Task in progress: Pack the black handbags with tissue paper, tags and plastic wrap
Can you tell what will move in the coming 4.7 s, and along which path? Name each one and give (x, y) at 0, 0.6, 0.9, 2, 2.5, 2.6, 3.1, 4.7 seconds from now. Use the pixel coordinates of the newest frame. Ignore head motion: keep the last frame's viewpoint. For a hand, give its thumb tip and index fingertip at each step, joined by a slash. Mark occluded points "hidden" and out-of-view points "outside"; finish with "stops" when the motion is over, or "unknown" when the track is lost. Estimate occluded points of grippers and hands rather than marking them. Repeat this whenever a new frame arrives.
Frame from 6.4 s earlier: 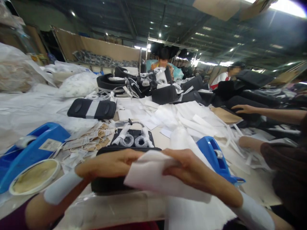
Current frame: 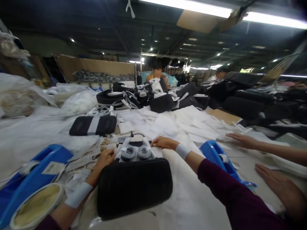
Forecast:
black handbag with wrapped handles: (135, 179) (125, 175) (128, 176) (137, 179) (136, 179) (137, 179) (136, 177) (134, 181)
left hand: (119, 152)/(117, 156) (116, 151)/(117, 147) unknown
right hand: (154, 147)/(152, 148) (176, 128)/(171, 127) (167, 145)/(163, 143) (154, 148)/(155, 148) (152, 146)/(154, 146) (152, 146)/(154, 146) (155, 144)/(156, 142) (156, 165)/(159, 165)

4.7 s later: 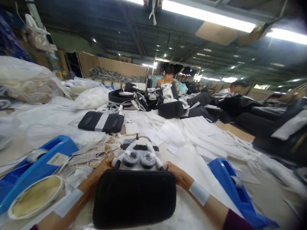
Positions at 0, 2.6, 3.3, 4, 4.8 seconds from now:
left hand: (121, 172)/(123, 164) (110, 164)/(112, 166) (128, 155)/(126, 152) (130, 151)/(129, 151) unknown
right hand: (161, 175)/(163, 176) (164, 163)/(158, 157) (157, 155)/(158, 153) (155, 153)/(153, 152) (164, 149)/(163, 147)

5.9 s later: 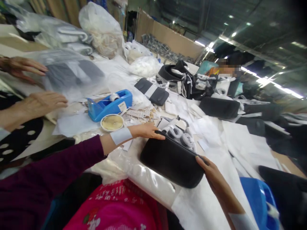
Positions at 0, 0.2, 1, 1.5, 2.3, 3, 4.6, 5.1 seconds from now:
left hand: (165, 140)/(159, 139) (166, 141)/(156, 140) (160, 143)/(156, 137) (159, 139)/(157, 135) (169, 137)/(163, 129) (162, 136)/(160, 132) unknown
right hand: (196, 157)/(192, 156) (195, 158)/(192, 158) (193, 159)/(193, 157) (195, 157)/(191, 160) (201, 159)/(197, 153) (190, 153)/(193, 149) unknown

